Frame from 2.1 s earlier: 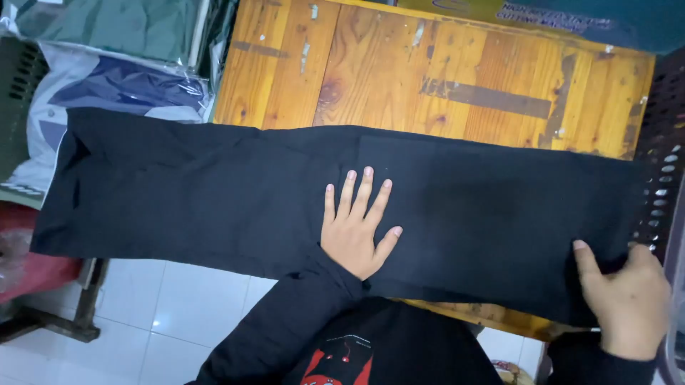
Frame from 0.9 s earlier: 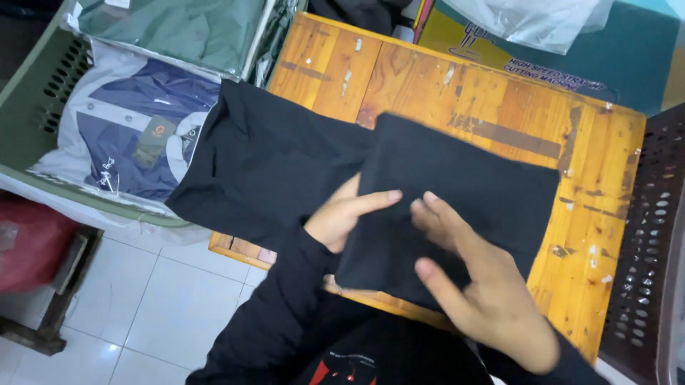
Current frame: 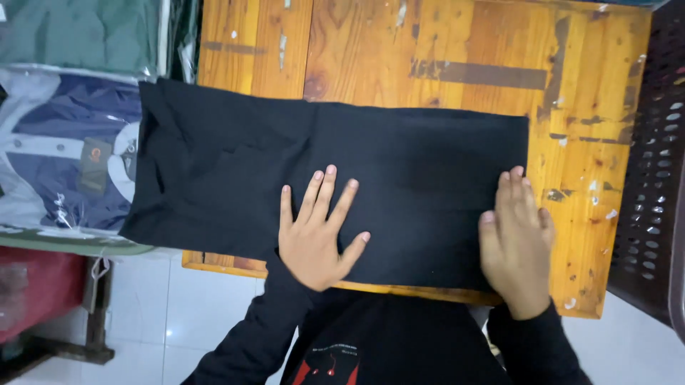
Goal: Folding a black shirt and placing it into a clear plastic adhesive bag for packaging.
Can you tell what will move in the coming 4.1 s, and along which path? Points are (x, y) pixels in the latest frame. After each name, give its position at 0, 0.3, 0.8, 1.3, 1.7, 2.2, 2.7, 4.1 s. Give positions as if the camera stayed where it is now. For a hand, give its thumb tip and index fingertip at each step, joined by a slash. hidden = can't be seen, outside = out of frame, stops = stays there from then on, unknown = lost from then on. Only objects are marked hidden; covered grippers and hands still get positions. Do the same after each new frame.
black shirt with white trim: (337, 187) (338, 188) (334, 183) (331, 190) (333, 186) (334, 184) (338, 183) (382, 190)
left hand: (370, 233)/(356, 182) (408, 144)/(401, 106) (398, 233)/(398, 187) (336, 225)/(323, 182) (348, 127)/(336, 105) (343, 103)/(334, 107) (347, 99)/(334, 78) (367, 245)/(353, 194)
right hand: (488, 218)/(505, 174) (464, 155)/(494, 114) (416, 251)/(419, 199) (562, 248)/(604, 222) (486, 129)/(489, 123) (495, 104)/(489, 111) (499, 106)/(507, 104) (570, 227)/(579, 185)

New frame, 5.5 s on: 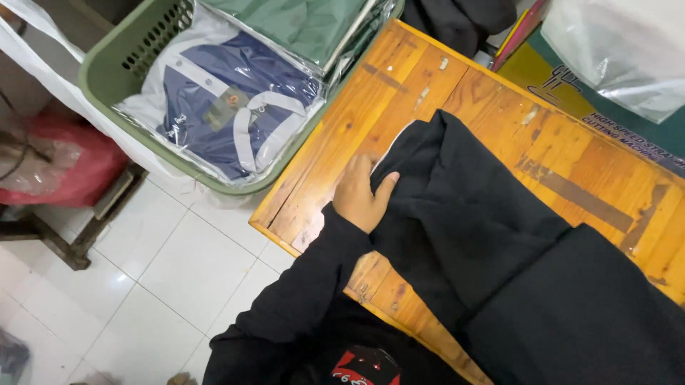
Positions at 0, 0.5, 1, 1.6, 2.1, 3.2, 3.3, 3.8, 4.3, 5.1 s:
black shirt with white trim: (524, 267) (548, 284) (550, 307) (484, 242) (508, 252) (492, 248) (486, 252) (473, 255) (493, 247) (494, 265)
left hand: (395, 176)/(379, 162) (414, 221)/(433, 190) (590, 337)/(628, 298) (442, 197)/(451, 179) (460, 262)/(463, 205) (453, 133)/(465, 122) (469, 130)/(477, 127) (484, 138)/(457, 140) (394, 247)/(398, 237) (391, 225)/(387, 224)

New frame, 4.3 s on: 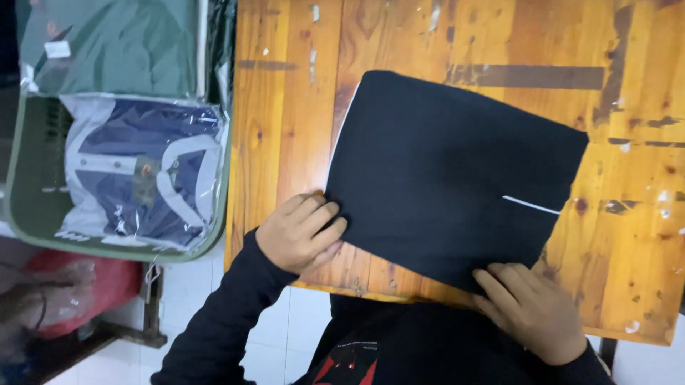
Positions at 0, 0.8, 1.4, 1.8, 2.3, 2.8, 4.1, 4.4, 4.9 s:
black shirt with white trim: (449, 180) (457, 188) (517, 202) (457, 168) (451, 170) (441, 170) (454, 168) (452, 165) (442, 166)
left hand: (342, 237)/(345, 223) (344, 207)/(342, 207) (326, 241)/(313, 137) (354, 131)/(349, 118) (352, 105)/(347, 101) (415, 251)/(386, 205) (399, 291)/(385, 280) (401, 301)/(374, 273) (428, 273)/(386, 230)
right hand: (471, 292)/(479, 274) (346, 268)/(352, 215) (646, 200)/(640, 143) (541, 134)/(564, 105) (513, 90)/(525, 73) (511, 215)/(524, 171) (486, 271)/(486, 248) (521, 275)/(553, 244) (528, 241)/(549, 193)

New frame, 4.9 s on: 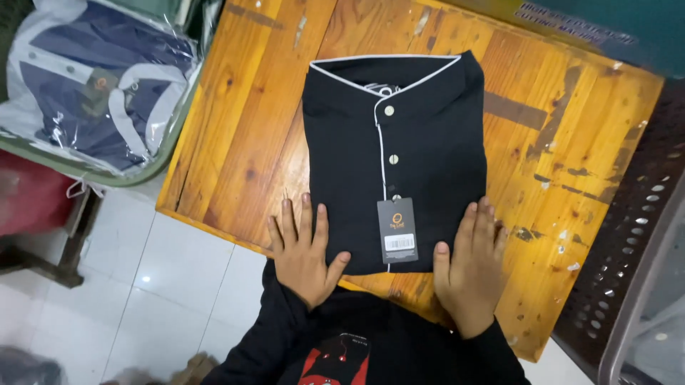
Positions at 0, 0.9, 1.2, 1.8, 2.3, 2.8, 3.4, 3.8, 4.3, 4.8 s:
black shirt with white trim: (396, 166) (401, 177) (392, 171) (392, 178) (398, 180) (390, 184) stops
clear plastic adhesive bag: hidden hidden hidden outside outside (417, 169) (389, 150) (466, 118) (398, 129) (430, 171)
left hand: (350, 251)/(323, 203) (354, 279)/(369, 263) (360, 192)/(356, 131) (327, 133)/(321, 89) (335, 136)/(334, 104) (291, 73)/(342, 57) (300, 45)/outside outside outside outside
right hand: (444, 243)/(472, 205) (433, 276)/(437, 253) (434, 228)/(463, 183) outside outside (443, 163)/(428, 138) (471, 282)/(483, 260) (457, 282)/(466, 274) (439, 314)/(461, 270) (432, 291)/(430, 279)

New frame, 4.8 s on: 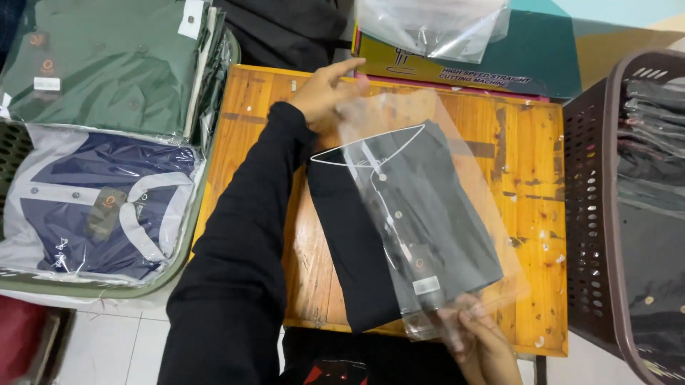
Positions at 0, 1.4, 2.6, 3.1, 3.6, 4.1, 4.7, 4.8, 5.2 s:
black shirt with white trim: (405, 225) (405, 225) (400, 222) (506, 269) (448, 286) (438, 260) (435, 276) stops
clear plastic adhesive bag: (430, 209) (396, 220) (256, 175) (289, 154) (305, 157) (304, 160) (297, 156) (299, 156) (304, 157)
left hand: (360, 81)/(361, 59) (291, 153)/(291, 113) (319, 223)/(316, 188) (341, 220)/(347, 190) (363, 219)/(374, 190) (366, 246)/(366, 193) (353, 222)/(364, 190) (354, 225)/(365, 192) (370, 258)/(367, 197)
right hand: (462, 312)/(456, 302) (455, 303)/(447, 297) (424, 159)/(436, 171) (532, 219)/(533, 218) (402, 227)/(409, 238) (399, 199)/(416, 196) (385, 221)/(374, 207) (384, 221)/(373, 207) (383, 220)/(380, 185)

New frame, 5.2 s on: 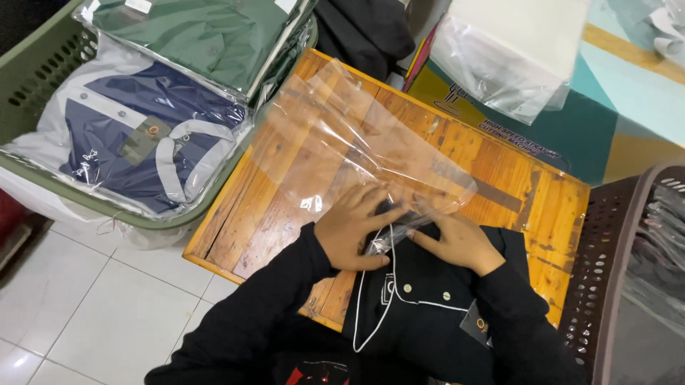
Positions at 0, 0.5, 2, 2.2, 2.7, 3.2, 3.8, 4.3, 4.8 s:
black shirt with white trim: (441, 299) (444, 281) (458, 248) (457, 249) (452, 246) (456, 256) (410, 249) stops
clear plastic adhesive bag: (355, 152) (349, 152) (391, 152) (401, 157) (412, 157) (408, 154) (415, 128) (400, 123) (395, 130)
left hand: (389, 265)/(406, 208) (364, 256)/(373, 223) (355, 253)/(344, 260) (355, 254)/(340, 266) (372, 268)/(354, 265) (357, 250)/(363, 240) (340, 199)/(341, 173) (342, 200)/(350, 193) (349, 194)/(342, 191)
right hand: (408, 235)/(413, 203) (428, 212)/(453, 197) (375, 256)/(375, 234) (363, 257)/(364, 237) (364, 265)/(366, 235) (402, 288)/(406, 241) (452, 206)/(450, 198) (466, 170)/(469, 169) (463, 171)/(463, 168)

